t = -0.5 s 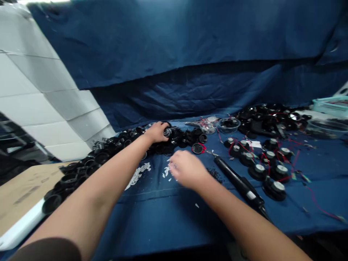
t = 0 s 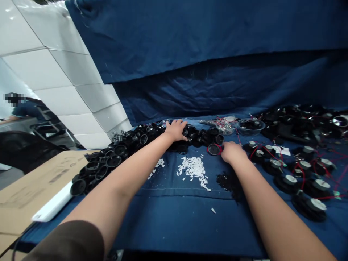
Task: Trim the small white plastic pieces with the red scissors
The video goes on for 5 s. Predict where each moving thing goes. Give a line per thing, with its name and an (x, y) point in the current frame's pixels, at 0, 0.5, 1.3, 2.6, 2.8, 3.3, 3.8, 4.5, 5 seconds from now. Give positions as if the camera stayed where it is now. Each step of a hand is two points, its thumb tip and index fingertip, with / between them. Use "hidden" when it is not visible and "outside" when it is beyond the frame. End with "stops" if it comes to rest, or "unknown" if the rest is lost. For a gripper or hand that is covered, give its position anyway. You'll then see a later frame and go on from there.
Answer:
red-handled scissors: (220, 149) (223, 149) (227, 148) (213, 154) (209, 153) (209, 155) (213, 153) (186, 167) (168, 175)
small white plastic piece: hidden hidden hidden hidden hidden hidden hidden (174, 169) (172, 177)
left hand: (187, 140)/(188, 123) (178, 170)/(178, 172) (177, 177)/(176, 177) (171, 187)/(170, 190) (170, 187)/(173, 190) (172, 187)/(175, 185) (174, 186)/(176, 187) (171, 175)/(174, 171) (170, 178)/(174, 177)
right hand: (222, 151)/(224, 148) (221, 153)/(225, 152) (225, 150)/(229, 146) (211, 145)/(217, 143) (208, 146)/(212, 145) (207, 151)/(212, 150) (205, 157)/(212, 160) (177, 172)/(174, 171) (168, 185)/(169, 174)

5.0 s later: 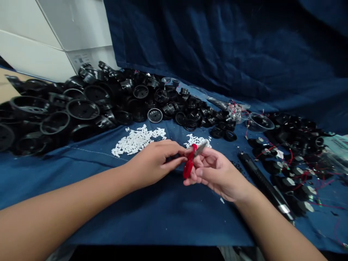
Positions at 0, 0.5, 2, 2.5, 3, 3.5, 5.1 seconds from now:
red-handled scissors: (192, 157) (205, 151) (200, 179) (200, 178) (200, 178) (212, 158) (201, 172)
small white plastic piece: (186, 157) (188, 154) (186, 151) (186, 152) (185, 150) hidden hidden
left hand: (183, 159)/(189, 158) (183, 158)/(190, 153) (186, 154)/(184, 152) (186, 154)/(184, 153) (185, 153)/(183, 151) (157, 131)/(155, 132) (177, 145)/(171, 147)
right hand: (196, 172)/(190, 155) (196, 157)/(196, 147) (192, 192)/(201, 191) (194, 190)/(195, 189) (192, 190)/(196, 190) (206, 166)/(206, 163) (194, 180)/(194, 170)

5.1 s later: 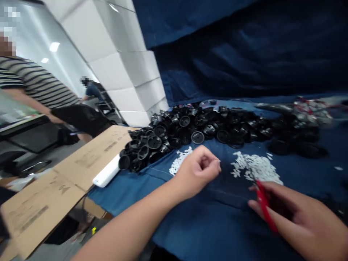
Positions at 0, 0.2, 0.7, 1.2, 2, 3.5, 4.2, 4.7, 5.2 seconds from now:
red-handled scissors: (262, 198) (257, 202) (259, 211) (267, 213) (267, 210) (259, 209) (262, 202) (285, 180) (280, 182)
small white plastic piece: (219, 162) (224, 164) (230, 167) (230, 167) (230, 166) (230, 169) (225, 164) hidden hidden
left hand: (220, 163)/(215, 165) (225, 163)/(219, 165) (228, 169)/(226, 168) (230, 169)/(226, 169) (228, 167)/(225, 169) (229, 169)/(225, 171) (224, 162)/(220, 164) (204, 150)/(204, 148) (235, 170)/(236, 172)
right hand: (252, 206)/(252, 194) (244, 207)/(253, 213) (248, 220)/(261, 230) (253, 221)/(255, 228) (253, 215)/(252, 222) (250, 219)/(260, 230) (252, 207)/(259, 219) (268, 178)/(269, 188) (266, 182)/(267, 190)

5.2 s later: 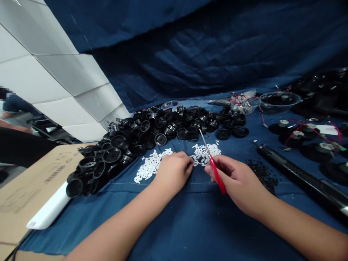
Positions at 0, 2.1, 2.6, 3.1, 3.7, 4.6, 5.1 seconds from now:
red-handled scissors: (214, 165) (218, 155) (207, 164) (198, 173) (194, 184) (194, 184) (198, 174)
left hand: (192, 164)/(194, 165) (183, 204)/(180, 209) (181, 195)/(182, 198) (168, 163)/(166, 162) (168, 164)/(165, 165) (168, 165)/(166, 166) (165, 159)/(164, 159)
right hand: (204, 169)/(208, 175) (208, 160)/(209, 155) unknown

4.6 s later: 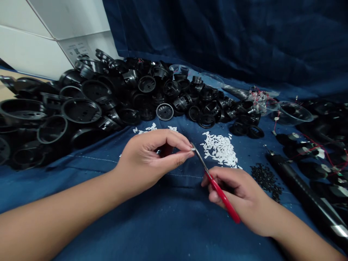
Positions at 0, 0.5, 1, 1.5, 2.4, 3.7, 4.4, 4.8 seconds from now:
red-handled scissors: (214, 183) (224, 173) (237, 146) (247, 143) (218, 180) (214, 184) (216, 186) (213, 185)
small white plastic piece: (194, 149) (187, 138) hidden hidden hidden hidden hidden hidden
small white plastic piece: hidden hidden hidden hidden (185, 138) (199, 150) stops
left hand: (192, 155)/(190, 156) (185, 143)/(184, 143) (194, 157)/(191, 152) (208, 158)/(204, 161) (183, 139)/(184, 137) (187, 153)/(198, 148) (187, 154)/(196, 151) (188, 154)/(198, 152)
right hand: (205, 195)/(205, 194) (212, 180)/(210, 178) (226, 153)/(224, 147) (241, 149)/(232, 146) (208, 192)/(213, 187) (207, 194)/(210, 197) (208, 196)/(207, 199) (207, 195)/(210, 202)

